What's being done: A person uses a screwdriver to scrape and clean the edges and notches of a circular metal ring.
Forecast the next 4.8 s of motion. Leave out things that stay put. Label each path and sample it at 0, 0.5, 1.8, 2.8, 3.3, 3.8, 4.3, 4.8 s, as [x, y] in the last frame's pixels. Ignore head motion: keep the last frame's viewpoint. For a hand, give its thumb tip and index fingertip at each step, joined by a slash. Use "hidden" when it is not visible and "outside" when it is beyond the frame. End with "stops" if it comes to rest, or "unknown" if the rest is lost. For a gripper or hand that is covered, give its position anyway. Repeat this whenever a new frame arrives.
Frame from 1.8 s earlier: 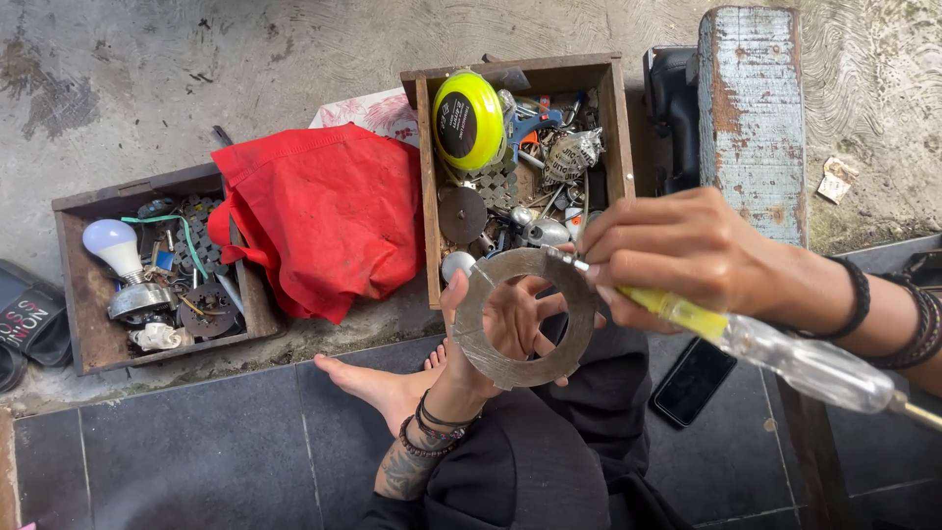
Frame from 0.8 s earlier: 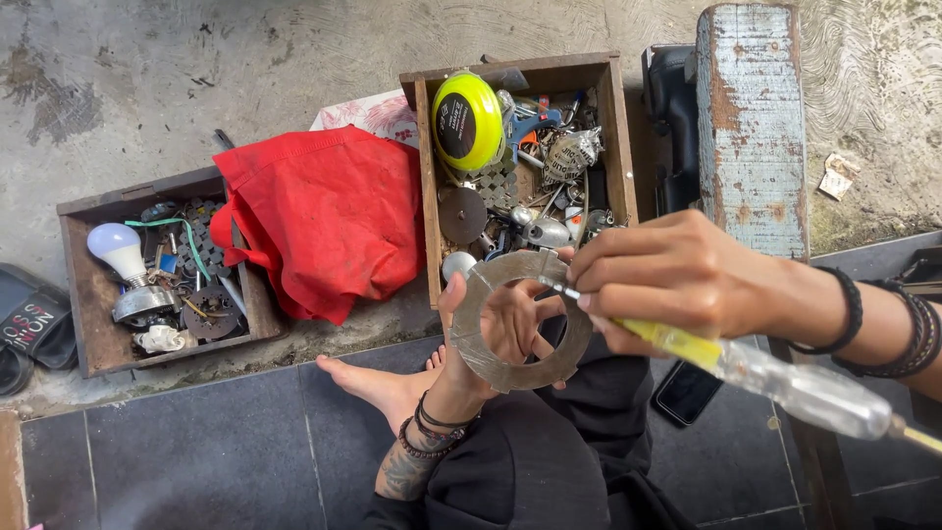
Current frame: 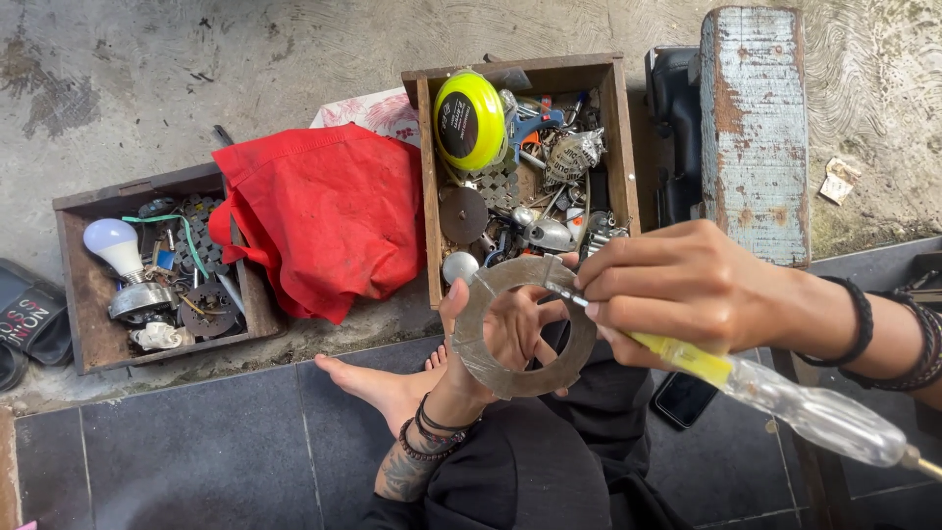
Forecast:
notched metal ring: [524, 327] [524, 327] [556, 360] [527, 275] [540, 192] [527, 228] [566, 264] [568, 288]
yellow and clear screwdriver: [754, 384] [759, 368] [745, 292] [730, 177] [754, 60] [776, 260] [764, 398] [764, 418]
left hand: [456, 279]/[553, 261] [456, 281]/[545, 259] [504, 287]/[613, 315] [462, 251]/[544, 213] [492, 154]/[576, 128] [479, 190]/[569, 153] [515, 244]/[590, 196] [522, 276]/[585, 221]
right hand: [599, 314]/[616, 318] [600, 306]/[610, 296] [609, 318]/[618, 315] [611, 139]/[620, 129] [601, 82]/[571, 76] [673, 271]/[630, 236] [651, 342]/[655, 336] [622, 368]/[630, 365]

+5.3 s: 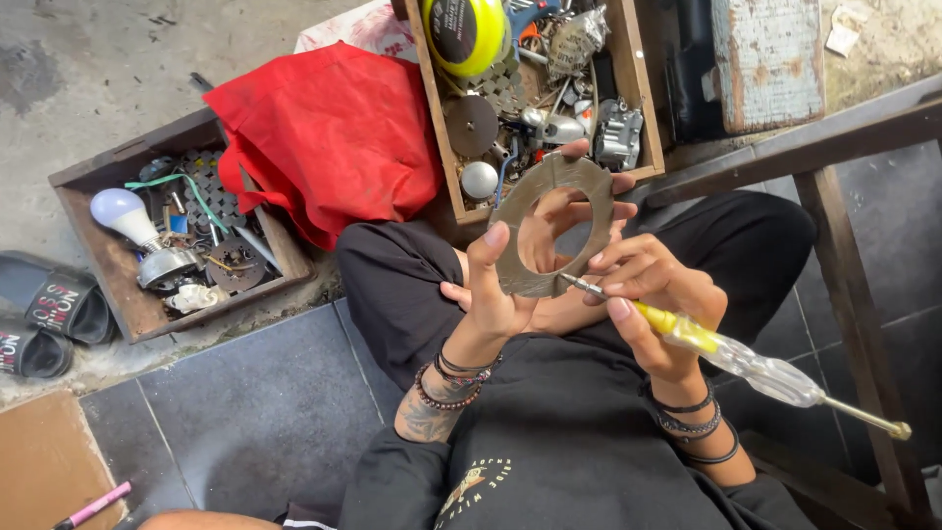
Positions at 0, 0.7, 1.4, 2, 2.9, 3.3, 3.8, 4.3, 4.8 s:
notched metal ring: [549, 225] [546, 253] [545, 277] [504, 281] [490, 289] [490, 289] [489, 292] [490, 288] [501, 297]
yellow and clear screwdriver: [732, 355] [716, 387] [697, 420] [662, 413] [651, 419] [651, 422] [650, 417] [652, 408] [656, 402]
left hand: [503, 231]/[579, 146] [501, 249]/[577, 184] [487, 264]/[579, 205] [455, 277]/[532, 216] [445, 292]/[519, 226] [441, 292]/[523, 231] [438, 293]/[519, 223] [437, 292]/[518, 221] [448, 293]/[526, 228]
right hand: [613, 302]/[621, 301] [604, 331]/[597, 326] [592, 360]/[586, 354] [555, 359]/[566, 364] [546, 368]/[556, 375] [546, 368]/[556, 374] [547, 365]/[559, 371] [548, 361]/[557, 366] [569, 362]/[572, 358]

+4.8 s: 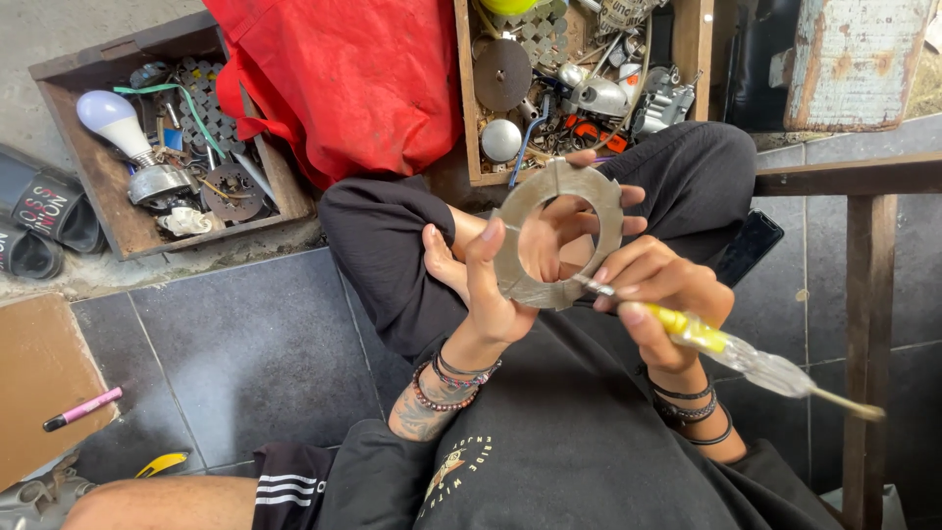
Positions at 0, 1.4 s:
yellow and clear screwdriver: [730, 349] [736, 287]
left hand: [499, 228]/[584, 154] [529, 390]/[530, 383]
right hand: [627, 306]/[633, 301] [656, 249]/[616, 248]

